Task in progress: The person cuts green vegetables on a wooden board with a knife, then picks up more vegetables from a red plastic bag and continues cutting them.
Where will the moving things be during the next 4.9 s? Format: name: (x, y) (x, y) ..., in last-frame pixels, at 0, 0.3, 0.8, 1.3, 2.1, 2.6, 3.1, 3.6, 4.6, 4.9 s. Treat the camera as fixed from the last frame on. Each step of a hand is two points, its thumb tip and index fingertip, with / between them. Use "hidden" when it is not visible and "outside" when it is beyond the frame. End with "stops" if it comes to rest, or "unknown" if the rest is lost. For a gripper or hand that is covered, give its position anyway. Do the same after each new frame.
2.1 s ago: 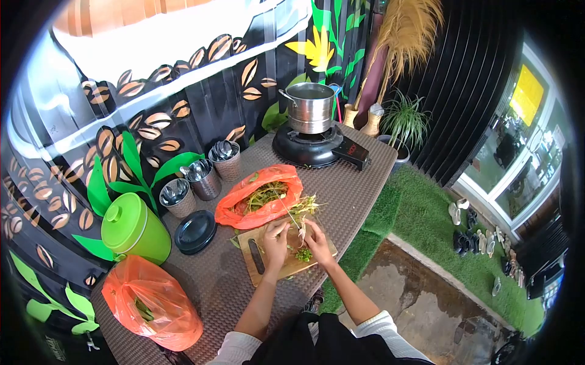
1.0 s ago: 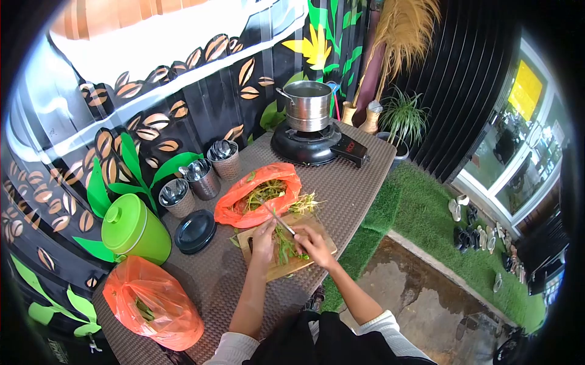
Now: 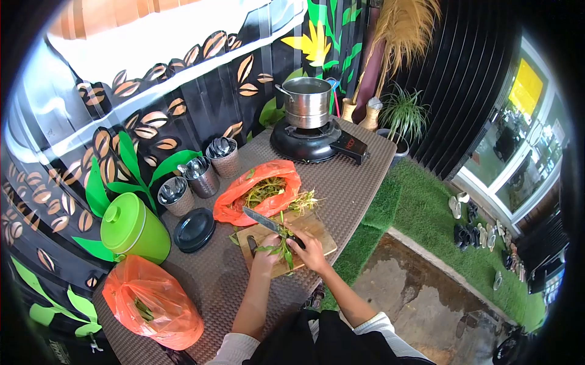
kitchen knife with black handle: (274, 227) (274, 226) (274, 224) (299, 228) (313, 215) (287, 237) (293, 241) (287, 242) (287, 235) (294, 232)
bunch of leafy green stems: (282, 245) (282, 245) (282, 244) (276, 244) (284, 241) (290, 242) (284, 246) (286, 248) (293, 253) (294, 249)
right hand: (289, 239)/(288, 223) (290, 238)/(289, 222) (289, 238)/(289, 223) (304, 226)/(303, 234) (321, 223)/(319, 228) (304, 248)/(308, 239) (310, 247)/(313, 235) (304, 253)/(305, 239) (300, 251)/(302, 235) (300, 245)/(302, 234)

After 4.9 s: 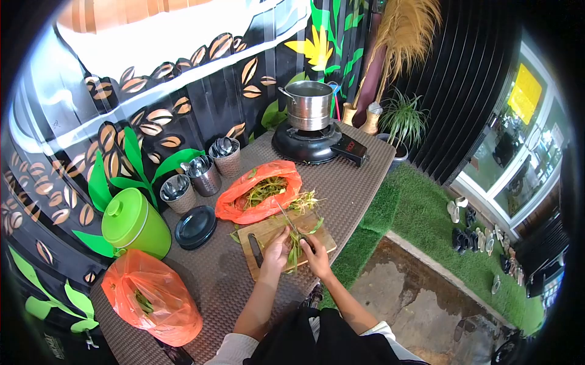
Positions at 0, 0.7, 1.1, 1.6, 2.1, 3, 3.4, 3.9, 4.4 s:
kitchen knife with black handle: (295, 229) (283, 237) (286, 246) (296, 235) (309, 229) (296, 235) (292, 233) (286, 231) (294, 229)
bunch of leafy green stems: (294, 245) (278, 244) (282, 244) (287, 242) (296, 243) (294, 247) (295, 248) (291, 249) (284, 239)
left hand: (288, 227)/(291, 224) (271, 222)/(269, 223) (276, 222)/(273, 224) (283, 226)/(282, 222) (292, 232)/(294, 225) (292, 232)/(295, 227) (293, 236)/(296, 230) (287, 235)/(290, 229) (273, 228)/(275, 226)
right hand: (301, 241)/(302, 231) (293, 241)/(288, 236) (294, 253)/(291, 241) (305, 246)/(305, 234) (318, 237)/(316, 230) (308, 248)/(309, 234) (303, 247)/(305, 240) (296, 245)/(297, 233) (301, 234)/(294, 237)

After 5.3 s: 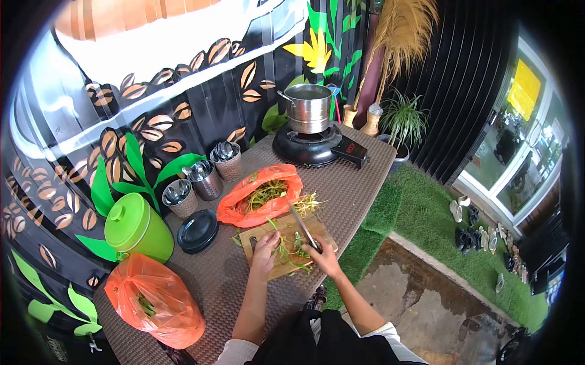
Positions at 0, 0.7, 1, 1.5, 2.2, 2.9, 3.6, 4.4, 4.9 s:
kitchen knife with black handle: (305, 229) (305, 250) (303, 228) (290, 247) (277, 258) (285, 251) (285, 245) (288, 229) (306, 228)
bunch of leafy green stems: (282, 245) (274, 251) (274, 251) (280, 252) (283, 252) (285, 256) (292, 257) (281, 240) (279, 239)
left hand: (278, 231)/(279, 229) (273, 238)/(276, 237) (275, 238)/(280, 237) (278, 238)/(282, 237) (276, 236)/(282, 236) (280, 247)/(285, 237) (285, 246)/(294, 241) (270, 233)/(272, 231) (273, 233)/(275, 233)
right hand: (306, 244)/(306, 239) (311, 265)/(316, 262) (305, 244)/(313, 245) (300, 252)/(298, 245) (295, 266)/(295, 248) (298, 259)/(300, 238) (300, 253)/(297, 237) (300, 229)/(299, 244) (313, 233)/(306, 231)

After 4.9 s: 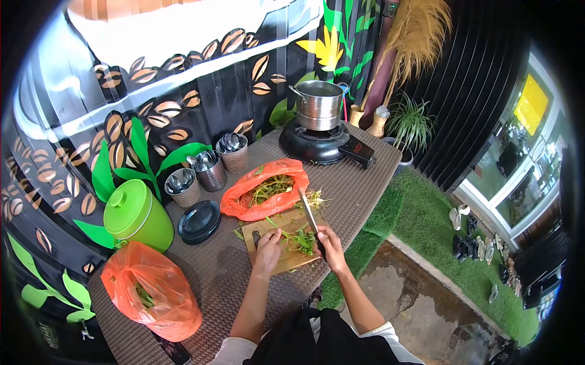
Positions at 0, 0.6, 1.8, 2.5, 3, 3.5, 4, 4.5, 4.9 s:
kitchen knife with black handle: (313, 224) (295, 238) (288, 236) (287, 236) (287, 235) (300, 229) (294, 237) (295, 236) (294, 231)
bunch of leafy green stems: (284, 235) (297, 248) (290, 242) (289, 243) (289, 248) (300, 242) (299, 248) (293, 247) (295, 244)
left hand: (278, 228)/(280, 228) (294, 235)/(296, 231) (281, 230)/(285, 227) (283, 234)/(287, 230) (286, 235)/(291, 232) (286, 231)/(289, 230) (289, 232)/(289, 229) (288, 235)/(289, 229) (291, 236)/(292, 231)
right hand: (320, 231)/(313, 228) (307, 247)/(306, 235) (300, 244)/(299, 233) (300, 246)/(296, 234) (299, 245)/(300, 232) (307, 234)/(308, 233) (305, 245)/(301, 241) (304, 248)/(308, 235) (304, 244)/(309, 230)

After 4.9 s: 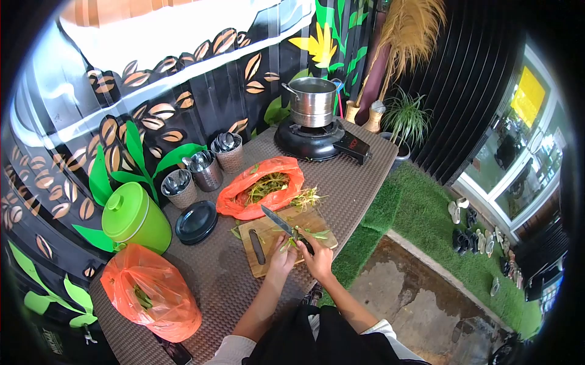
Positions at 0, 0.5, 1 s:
kitchen knife with black handle: (289, 229) (298, 220) (292, 230)
right hand: (299, 241)/(304, 227) (306, 226)/(304, 223) (303, 240)/(297, 234)

